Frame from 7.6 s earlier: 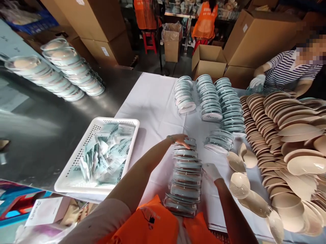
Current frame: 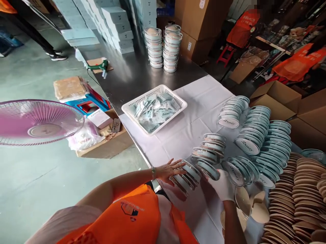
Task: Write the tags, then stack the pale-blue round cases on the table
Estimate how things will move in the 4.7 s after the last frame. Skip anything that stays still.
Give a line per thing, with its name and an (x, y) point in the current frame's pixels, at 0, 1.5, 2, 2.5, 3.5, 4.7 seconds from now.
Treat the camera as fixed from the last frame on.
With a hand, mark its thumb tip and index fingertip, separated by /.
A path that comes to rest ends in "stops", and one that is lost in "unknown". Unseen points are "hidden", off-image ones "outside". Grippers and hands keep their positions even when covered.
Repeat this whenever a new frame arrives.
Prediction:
stack of clear round cases with beige pads: (196, 168) (209, 96) (158, 61) (158, 48) (161, 57) (161, 57)
single pale-blue round case: (214, 139) (214, 139) hidden hidden (219, 137) (229, 126)
right hand: (209, 176)/(215, 170) (228, 92)/(236, 82) (160, 51)/(162, 43) (157, 44)/(161, 36) (222, 139)/(228, 132) (243, 101)/(247, 101)

